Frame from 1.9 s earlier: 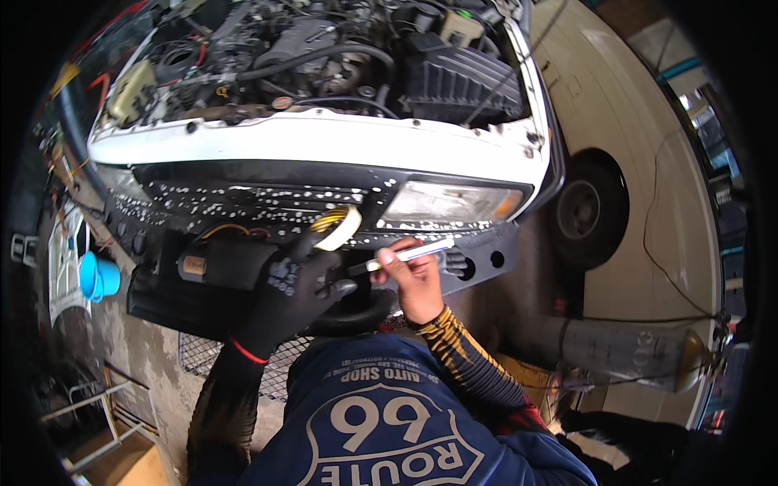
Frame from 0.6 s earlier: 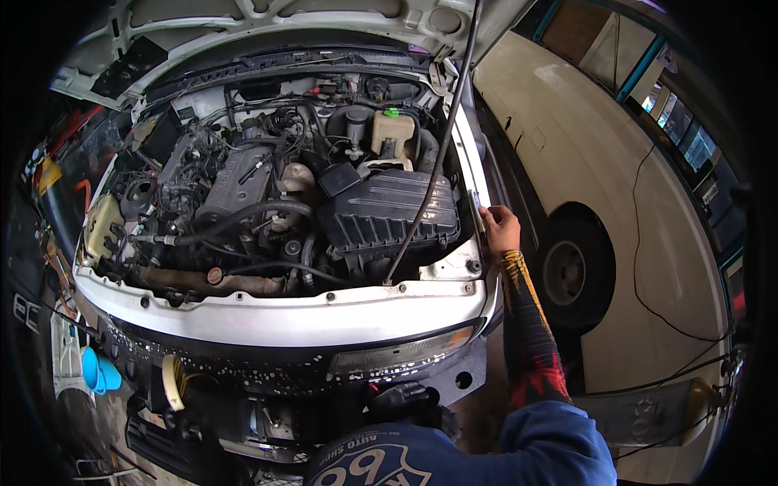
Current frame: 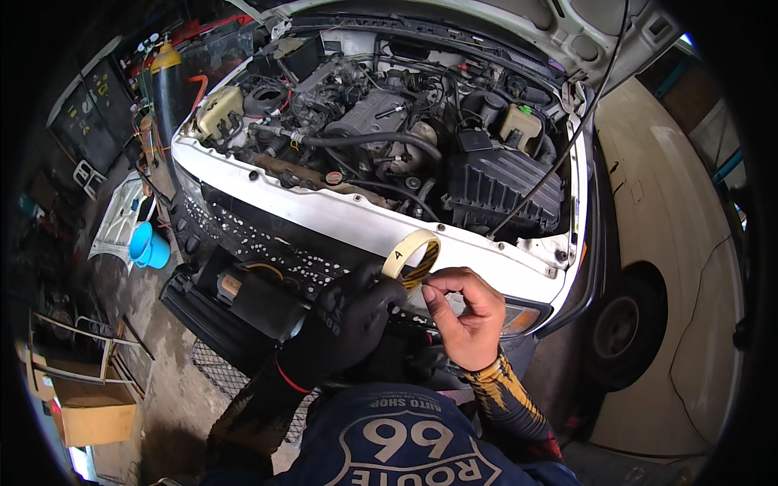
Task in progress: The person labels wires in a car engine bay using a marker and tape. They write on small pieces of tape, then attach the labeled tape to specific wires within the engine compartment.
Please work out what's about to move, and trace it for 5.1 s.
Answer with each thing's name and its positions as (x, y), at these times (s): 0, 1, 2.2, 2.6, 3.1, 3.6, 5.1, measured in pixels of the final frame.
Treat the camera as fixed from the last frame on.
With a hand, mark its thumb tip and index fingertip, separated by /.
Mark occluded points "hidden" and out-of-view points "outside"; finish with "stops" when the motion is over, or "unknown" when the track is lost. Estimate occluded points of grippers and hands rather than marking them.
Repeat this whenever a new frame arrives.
roll of masking tape: (411, 259) (364, 291) (362, 319) (371, 315) (371, 313) (376, 308) (370, 291)
left hand: (383, 305)/(396, 292) (355, 333)/(364, 315) (344, 347)/(362, 326) (353, 349)/(367, 327) (354, 341)/(371, 319) (361, 335)/(368, 320) (367, 324)/(374, 309)
right hand: (432, 292)/(433, 285) (387, 330)/(392, 314) (390, 350)/(393, 303) (395, 346)/(399, 306) (395, 342)/(402, 295) (405, 329)/(411, 290) (404, 332)/(410, 317)

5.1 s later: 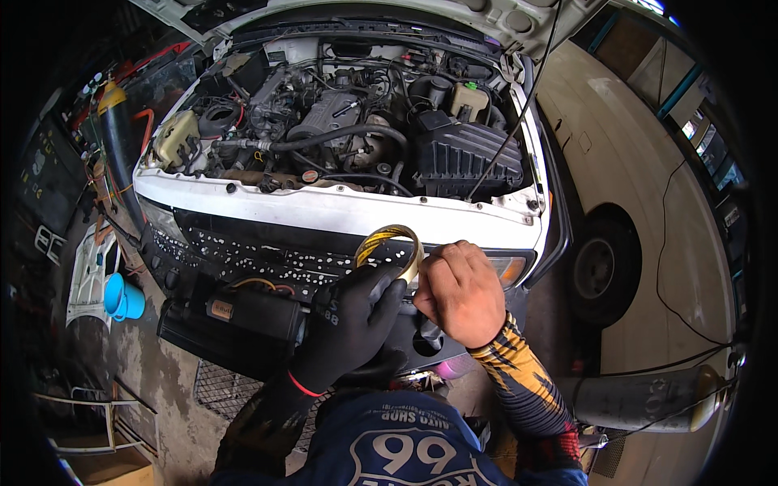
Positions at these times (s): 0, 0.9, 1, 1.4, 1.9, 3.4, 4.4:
roll of masking tape: (389, 256) (390, 252) (389, 253) (383, 251) (375, 251) (365, 247) (371, 255)
left hand: (395, 287)/(396, 273) (391, 285)/(393, 268) (389, 283)/(392, 266) (386, 280)/(386, 261) (377, 277)/(382, 266) (371, 281)/(368, 264) (382, 295)/(382, 276)
right hand: (427, 288)/(432, 270) (425, 267)/(413, 238) (424, 267)/(412, 239) (419, 262)/(408, 236) (413, 262)/(399, 240) (407, 268)/(413, 242) (409, 295)/(410, 268)

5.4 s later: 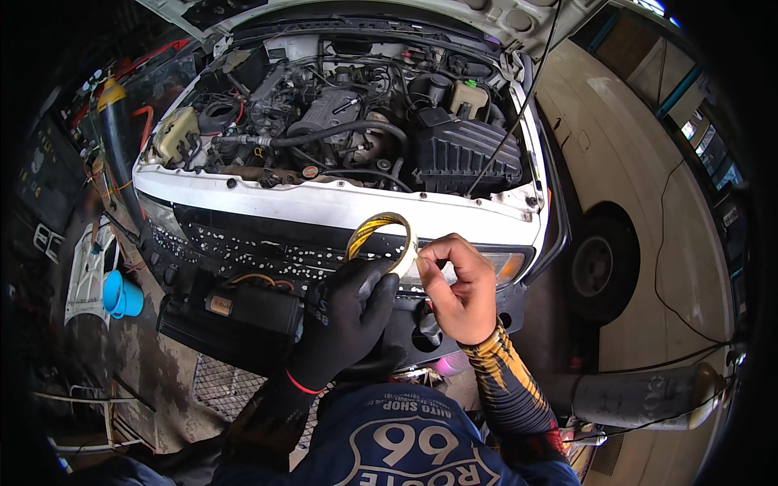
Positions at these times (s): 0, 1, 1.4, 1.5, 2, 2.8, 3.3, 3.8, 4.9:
roll of masking tape: (381, 245) (384, 264) (373, 271) (372, 273) (369, 273) (423, 204) (433, 230) (274, 230) hidden
small strip of masking tape: hidden (428, 240) (404, 234) (402, 233) (391, 226) (429, 182) (450, 211) (530, 169) (366, 51)
left hand: (386, 283)/(387, 270) (354, 266)/(366, 282) (326, 250)/(341, 286) (326, 249)/(341, 285) (320, 250)/(337, 285) (409, 217)/(402, 200) (430, 221)/(431, 237) (265, 224)/(265, 234) (302, 109)/(289, 101)
right hand: (427, 268)/(428, 260) (454, 229)/(446, 241) (428, 260)/(425, 212) (418, 261)/(414, 212) (405, 237)/(398, 210) (430, 163)/(431, 160) (479, 193)/(479, 189) (554, 179)/(551, 176) (367, 75)/(371, 57)

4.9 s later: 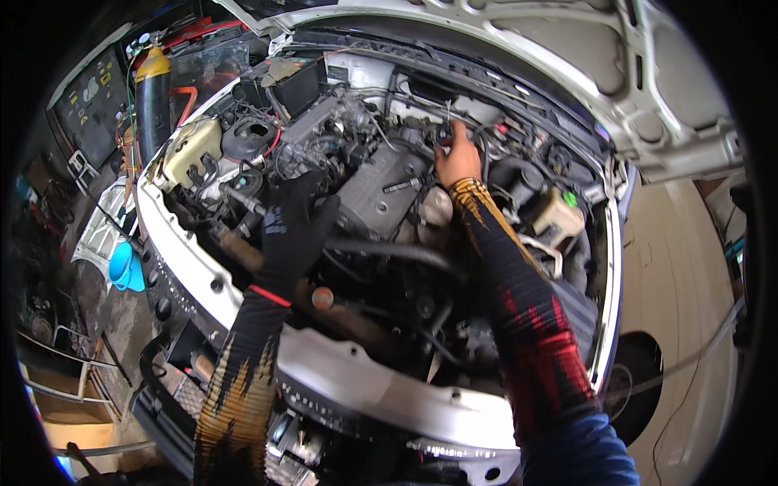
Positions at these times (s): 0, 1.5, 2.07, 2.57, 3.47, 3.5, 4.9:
left hand: (330, 201)/(315, 180) (429, 138)/(423, 127) (432, 140)/(425, 131) (431, 145)/(425, 135) (428, 142)/(434, 131) (425, 143)/(432, 133) (444, 137)/(446, 132)
right hand: (443, 150)/(455, 124) (482, 152)/(491, 126) (481, 148)/(492, 127) (487, 146)/(499, 122) stops

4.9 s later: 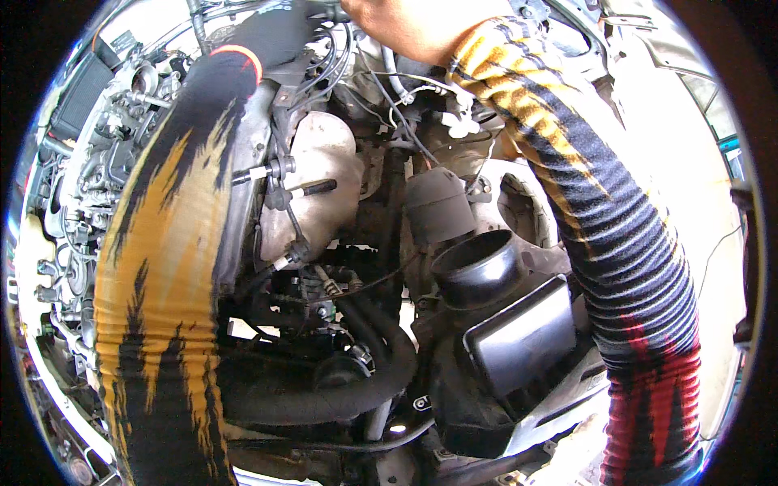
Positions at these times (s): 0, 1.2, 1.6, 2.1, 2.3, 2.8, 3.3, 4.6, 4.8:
small strip of masking tape: hidden outside outside outside outside hidden hidden (345, 47) (334, 41)
black spark plug wire: hidden hidden (246, 38) (246, 38) (246, 38) hidden hidden (291, 65) (279, 70)
left hand: (295, 30)/(299, 21) (295, 55)/(278, 46) (252, 44)/(242, 28) (213, 134)/(209, 115) (255, 104)/(246, 98) (255, 46)/(249, 33) (247, 52)/(237, 33) (298, 107)/(269, 73) (280, 113)/(268, 80)
right hand: outside outside outside outside outside outside (356, 1)/outside (363, 20)/(369, 30) (364, 16)/(367, 23)

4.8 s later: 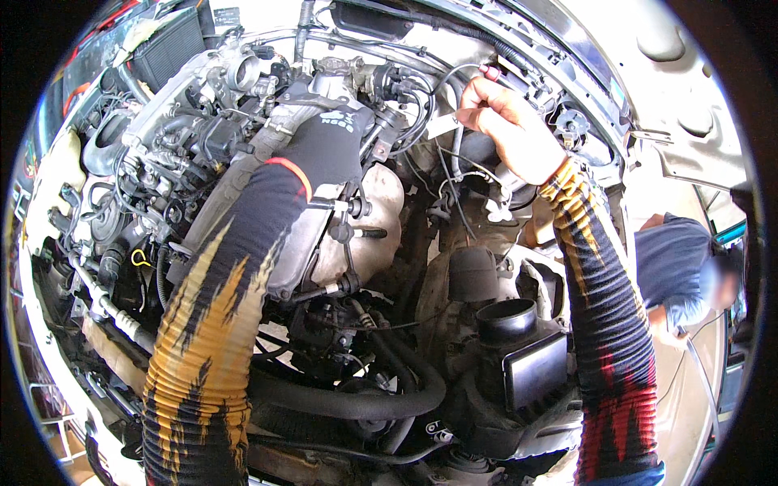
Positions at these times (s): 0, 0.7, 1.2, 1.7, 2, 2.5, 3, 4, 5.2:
small strip of masking tape: (442, 125) (449, 126) (416, 133) (382, 139) (382, 138) (378, 137) (380, 134) (379, 96) (383, 98)
black spark plug wire: (378, 123) (386, 124) (377, 123) (368, 128) (369, 129) (367, 129) (375, 124) (364, 96) (375, 102)
left hand: (362, 158)/(359, 124) (349, 149)/(365, 113) (361, 130)/(362, 112) (356, 127)/(356, 112) (373, 128)/(359, 124) (373, 141)/(354, 122) (373, 143)/(361, 126) (355, 100)/(363, 95) (371, 113)/(361, 102)
right hand: (471, 115)/(470, 121) (467, 134)/(471, 126) (422, 99)/(419, 114) (375, 109)/(388, 119) (370, 103)/(380, 120) (369, 104)/(378, 121) (381, 79)/(382, 89) (399, 94)/(410, 97) (417, 96)/(405, 104)

